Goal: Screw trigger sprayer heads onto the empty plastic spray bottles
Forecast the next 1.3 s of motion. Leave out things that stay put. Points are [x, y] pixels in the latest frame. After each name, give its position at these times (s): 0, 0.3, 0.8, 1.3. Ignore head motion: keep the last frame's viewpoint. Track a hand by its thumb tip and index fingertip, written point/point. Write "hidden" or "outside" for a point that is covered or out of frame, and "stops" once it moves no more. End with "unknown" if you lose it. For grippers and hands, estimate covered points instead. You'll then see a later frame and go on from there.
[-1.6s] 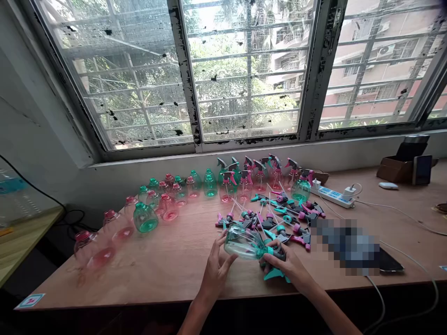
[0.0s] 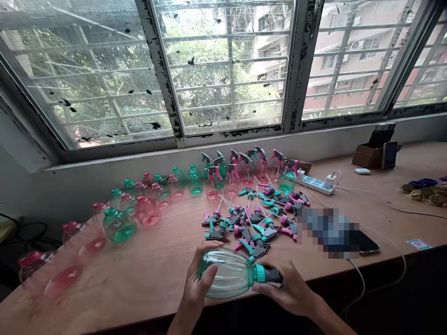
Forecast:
green translucent bottle: [226, 274] [225, 272] [249, 183] [252, 183]
teal and gray trigger sprayer head: [270, 275] [269, 268] [278, 181] [255, 172]
left hand: [214, 261]/[218, 249] [216, 268]/[218, 249] [230, 260]/[227, 242] [232, 263]/[232, 247]
right hand: [254, 288]/[251, 273] [253, 282]/[252, 267] [266, 186]/[270, 180] [254, 178]/[256, 173]

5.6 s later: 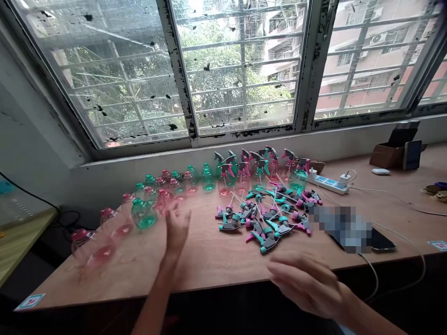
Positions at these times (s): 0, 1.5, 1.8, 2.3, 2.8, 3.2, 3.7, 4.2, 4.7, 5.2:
pink translucent bottle: [165, 203] [213, 234] [214, 233] [225, 234] [218, 232] [228, 236] [231, 242] [231, 238] [232, 234] [234, 233]
pink and gray trigger sprayer head: [257, 230] [257, 224] [260, 220] [271, 218] [283, 220] [262, 231] [266, 245] stops
left hand: [190, 208]/[182, 199] [225, 242]/[206, 223] [221, 238]/[206, 219] [226, 243]/[217, 220] [219, 240]/[209, 219] [230, 249]/[219, 221] [229, 246]/[217, 227] [230, 247]/[216, 227] [230, 247]/[218, 230] [223, 242]/[217, 227]
right hand: [274, 273]/[263, 265] [257, 231]/[259, 213] [263, 225]/[260, 216] [272, 219]/[272, 218] [284, 222]/[285, 220] [259, 237]/[256, 228] [253, 251]/[252, 237] [254, 246]/[253, 237] [255, 243]/[255, 234] [255, 247]/[256, 240]

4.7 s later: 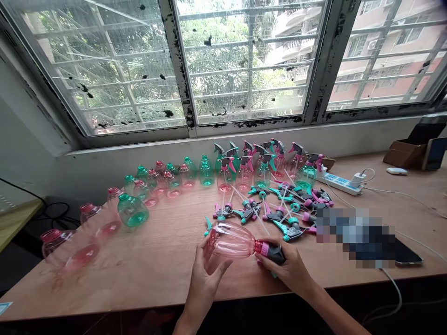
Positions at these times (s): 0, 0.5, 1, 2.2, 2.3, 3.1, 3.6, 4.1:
left hand: [228, 257]/[215, 235] [221, 251]/[214, 232] [221, 253]/[215, 235] [224, 255]/[213, 232] [228, 257]/[213, 232] [220, 254]/[213, 238] [223, 255]/[214, 237] [219, 254]/[213, 243]

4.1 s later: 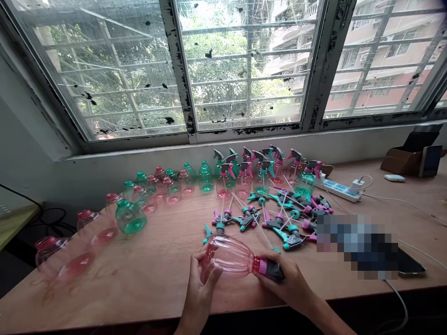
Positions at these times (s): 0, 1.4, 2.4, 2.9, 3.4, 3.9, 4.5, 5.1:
left hand: [218, 263]/[212, 252] [228, 269]/[214, 243] [227, 268]/[215, 245] [225, 265]/[216, 244] [225, 265]/[216, 243] [223, 266]/[214, 246] [222, 265]/[213, 242] [223, 265]/[212, 242]

